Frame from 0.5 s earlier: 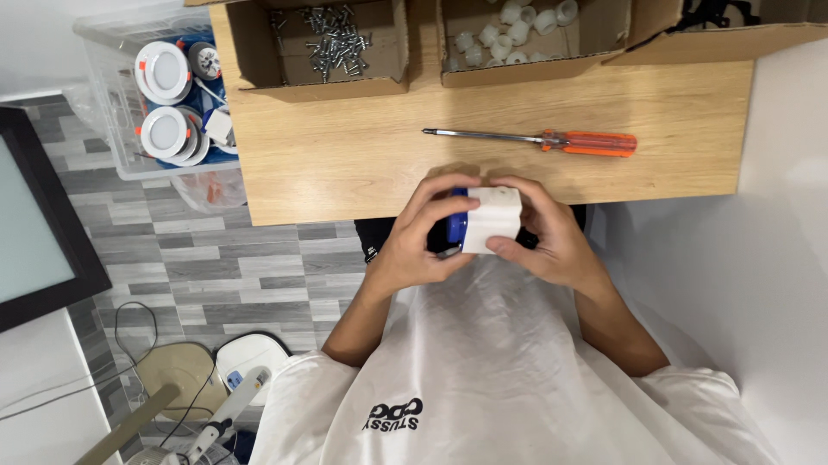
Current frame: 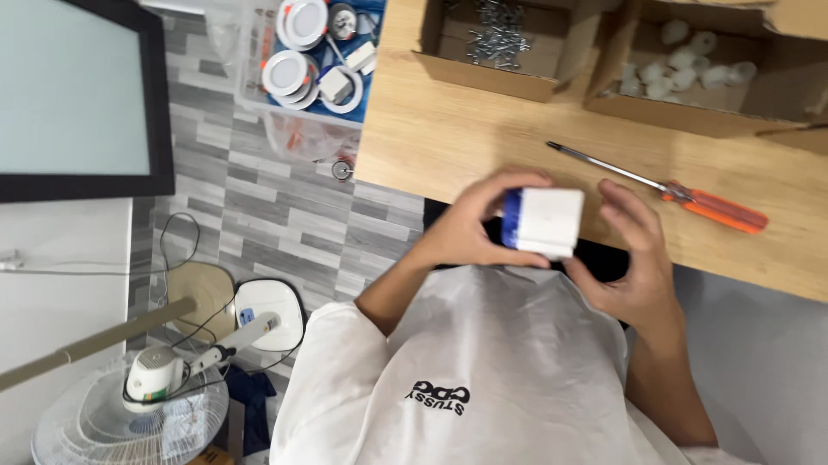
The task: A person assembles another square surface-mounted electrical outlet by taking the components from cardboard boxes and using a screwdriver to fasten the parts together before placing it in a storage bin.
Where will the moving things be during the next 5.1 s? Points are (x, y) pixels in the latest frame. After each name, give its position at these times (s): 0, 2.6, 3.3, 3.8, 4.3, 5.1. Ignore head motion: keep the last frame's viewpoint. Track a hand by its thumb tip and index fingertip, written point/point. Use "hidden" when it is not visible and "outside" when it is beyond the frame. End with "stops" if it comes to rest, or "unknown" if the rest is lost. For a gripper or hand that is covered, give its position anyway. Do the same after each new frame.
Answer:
orange-handled screwdriver: (666, 190) (666, 190) (664, 156) stops
right hand: (566, 250)/(602, 205) (572, 227)/(575, 216) (671, 175)/(661, 171) outside outside (827, 209)/outside

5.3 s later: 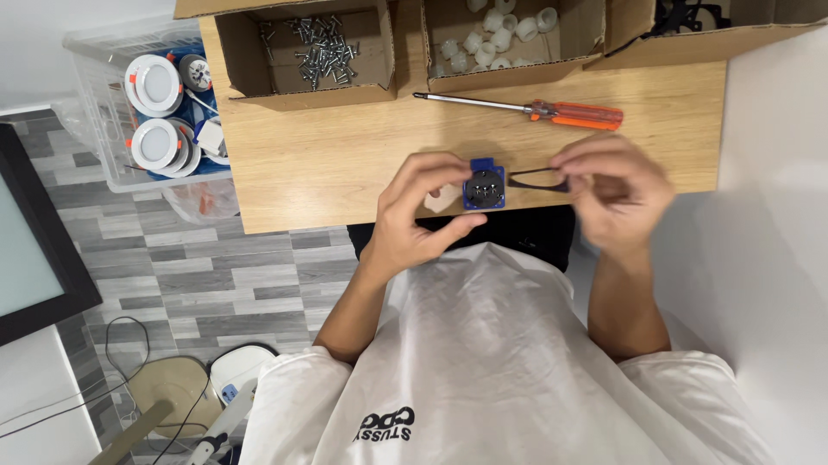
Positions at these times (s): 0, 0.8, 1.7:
black square gasket: (540, 180) (488, 184) (489, 183)
left hand: (483, 215)/(469, 172) (470, 191)/(477, 194) (480, 200)/(481, 195)
right hand: (568, 169)/(567, 168) (507, 190)/(505, 190) (508, 189)/(506, 189)

